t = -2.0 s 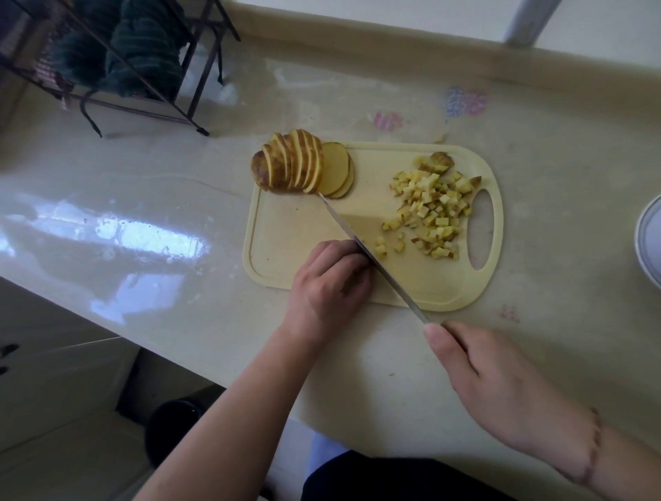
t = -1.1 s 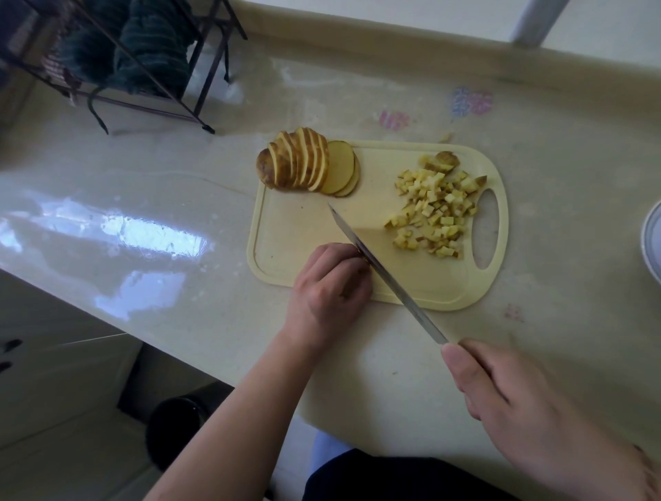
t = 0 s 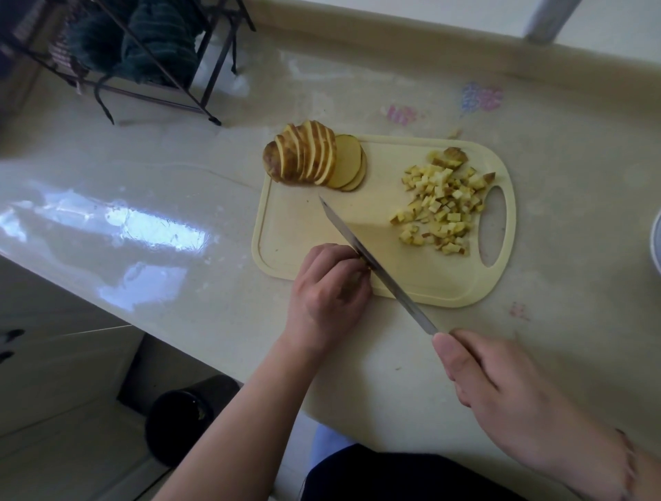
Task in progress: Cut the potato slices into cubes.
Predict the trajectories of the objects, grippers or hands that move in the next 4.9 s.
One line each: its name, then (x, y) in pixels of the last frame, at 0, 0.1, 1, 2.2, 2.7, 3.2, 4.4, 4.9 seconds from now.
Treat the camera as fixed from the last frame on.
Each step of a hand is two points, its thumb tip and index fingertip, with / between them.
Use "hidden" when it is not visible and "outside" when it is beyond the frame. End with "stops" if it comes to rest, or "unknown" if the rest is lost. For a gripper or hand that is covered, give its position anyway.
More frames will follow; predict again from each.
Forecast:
cleaver with wooden handle: (401, 295) (401, 297) (453, 250) (498, 246) (503, 257) (497, 258) (509, 246) (510, 257)
bunch of potato slices for cutting: hidden hidden hidden hidden hidden hidden (357, 157) (384, 152)
pile of diced potato: (444, 201) (444, 201) (454, 189) (446, 189) stops
left hand: (359, 266)/(358, 264) (358, 266)/(359, 264) (357, 265)/(358, 265) (360, 217)/(380, 206) (433, 217)/(430, 211) (430, 199)/(433, 197) (353, 158)/(369, 152) (370, 142)/(378, 135)
right hand: (443, 338)/(463, 376) (442, 341)/(454, 370) (494, 277)/(500, 322) (569, 302)/(562, 317) (567, 316)/(549, 297) (527, 294)/(561, 298) (593, 320)/(579, 310) (607, 346)/(572, 315)

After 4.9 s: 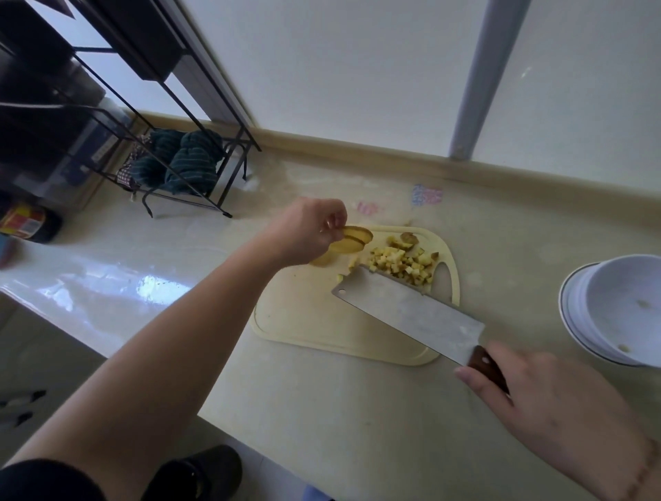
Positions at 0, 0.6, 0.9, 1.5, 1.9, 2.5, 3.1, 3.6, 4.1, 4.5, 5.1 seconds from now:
cleaver with wooden handle: (432, 322) (426, 325) (422, 326) (434, 331) (440, 340) (364, 328) (367, 331) (352, 345) (355, 347) (343, 326) (340, 336)
bunch of potato slices for cutting: (348, 240) (324, 233) (337, 236) (364, 242) (310, 265) (311, 319) (325, 316) (328, 313) (329, 315) (332, 321) (326, 321)
left hand: (338, 233)/(342, 229) (320, 208)/(331, 210) (345, 234)/(346, 244) (382, 265)/(372, 244) (306, 271)/(314, 261) (320, 336)/(309, 294) (330, 340)/(329, 322) (327, 341)/(333, 323) (329, 336)/(331, 319) (330, 337)/(332, 318) (328, 336)/(326, 325)
right hand: (486, 391)/(490, 370) (473, 382)/(480, 369) (467, 383)/(476, 367) (487, 399)/(486, 374) (496, 405)/(501, 405) (396, 349)/(412, 386) (384, 357)/(418, 402) (372, 378)/(399, 411) (376, 375)/(400, 407) (365, 349)/(390, 390) (361, 365)/(394, 405)

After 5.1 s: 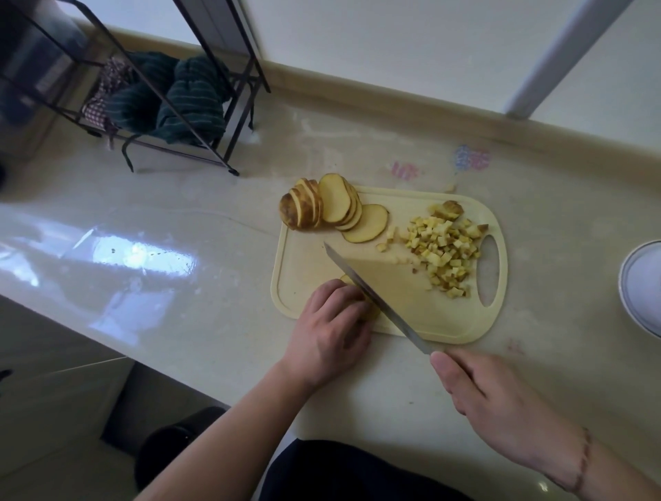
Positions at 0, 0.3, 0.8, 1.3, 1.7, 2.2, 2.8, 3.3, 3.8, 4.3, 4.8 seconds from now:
cleaver with wooden handle: (399, 320) (403, 326) (394, 313) (393, 310) (399, 330) (385, 306) (391, 327) (380, 300) (382, 319) (376, 301) (378, 322)
left hand: (366, 314)/(362, 302) (363, 316)/(363, 300) (365, 316)/(363, 298) (365, 316)/(358, 305) (364, 316)/(359, 302) (362, 313)/(356, 309) (361, 315)/(358, 309) (351, 315)/(353, 307) (346, 311)/(354, 305) (347, 313)/(351, 307) (347, 316)/(350, 312)
right hand: (439, 356)/(461, 392) (442, 364)/(459, 394) (433, 342)/(455, 385) (432, 347)/(455, 384) (439, 364)/(462, 401) (426, 336)/(447, 374) (426, 357)/(449, 392) (420, 330)/(445, 365) (421, 345)/(447, 382) (414, 327)/(439, 361) (415, 348)/(443, 384)

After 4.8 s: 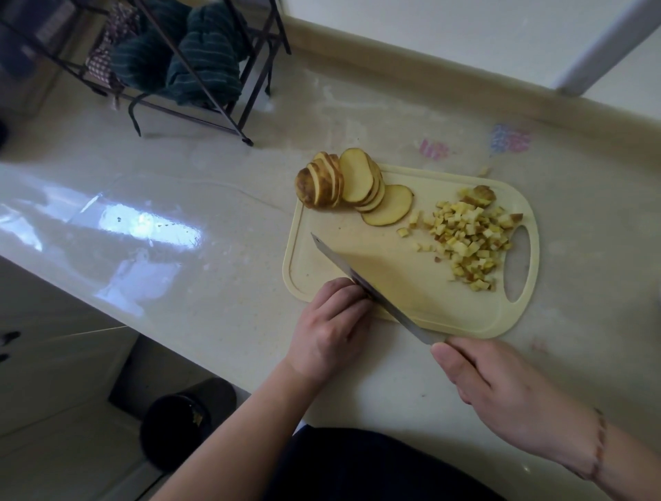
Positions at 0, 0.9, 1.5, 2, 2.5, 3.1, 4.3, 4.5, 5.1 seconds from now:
cleaver with wooden handle: (398, 313) (406, 292) (380, 333) (390, 353) (515, 390) (496, 375) (420, 311) (422, 310) (428, 319)
bunch of potato slices for cutting: (374, 285) (386, 275) (373, 290) (389, 286) (405, 286) (387, 285) (382, 275) (379, 276) (389, 276)
left hand: (362, 302)/(365, 299) (365, 273)/(370, 280) (363, 294)/(368, 258) (387, 296)/(381, 258) (408, 307)/(422, 280) (375, 307)/(380, 261) (382, 295)/(366, 266) (381, 290)/(367, 256) (386, 285)/(381, 270)
right hand: (439, 344)/(464, 382) (441, 324)/(467, 357) (428, 397)/(422, 334) (429, 408)/(438, 356) (583, 465)/(594, 447) (538, 440)/(548, 464) (452, 362)/(463, 394) (452, 365)/(456, 397) (464, 362)/(460, 399)

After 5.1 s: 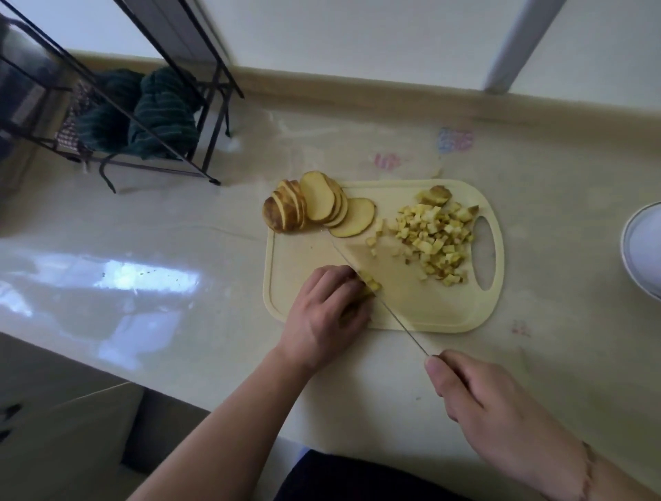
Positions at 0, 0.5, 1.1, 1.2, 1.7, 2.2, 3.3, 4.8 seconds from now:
cleaver with wooden handle: (398, 319) (404, 320) (396, 298) (392, 300) (396, 320) (389, 299) (379, 292) (370, 291)
left hand: (363, 294)/(356, 281) (362, 292)/(359, 281) (365, 294)/(354, 283) (363, 297)/(353, 288) (359, 295)/(357, 287) (358, 297)/(353, 292) (356, 298)/(352, 295) (352, 293)/(348, 290)
right hand: (433, 354)/(442, 393) (446, 366)/(453, 392) (434, 334)/(460, 375) (431, 340)/(455, 380) (428, 357)/(447, 394) (427, 337)/(451, 377) (417, 317)/(441, 364) (406, 326)/(437, 361)

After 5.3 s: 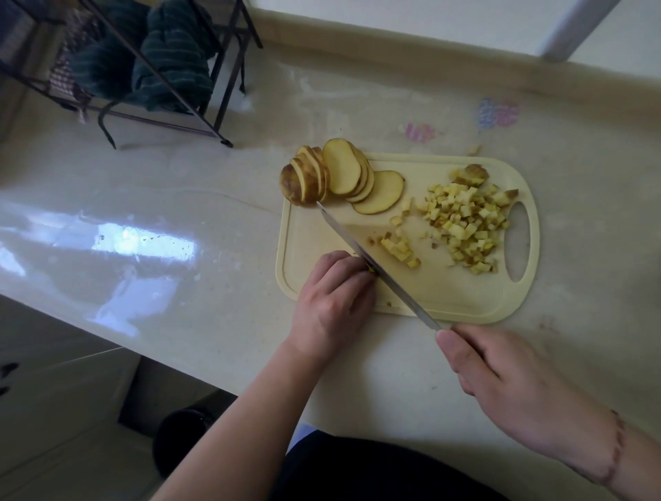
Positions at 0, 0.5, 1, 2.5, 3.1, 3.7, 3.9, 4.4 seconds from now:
cleaver with wooden handle: (401, 293) (394, 269) (400, 295) (385, 295) (380, 289) (456, 264) (487, 256) (481, 282)
bunch of potato slices for cutting: (372, 268) (364, 262) (365, 271) (355, 276) (358, 274) hidden hidden hidden
pile of diced potato: (468, 218) (468, 218) (468, 218) (468, 218) (468, 218) (464, 219) (476, 207) (476, 207)
left hand: (366, 275)/(363, 271) (366, 273)/(364, 273) (364, 280)/(360, 277) (351, 285)/(349, 284) (347, 282)/(349, 281) (381, 246)/(383, 246) (415, 241)/(423, 230) (420, 267)/(420, 255)
right hand: (447, 334)/(471, 372) (438, 300)/(459, 346) (447, 337)/(463, 363) (434, 337)/(460, 368) (421, 318)/(447, 359) (520, 312)/(515, 337) (553, 321)/(558, 338) (512, 331)/(524, 311)

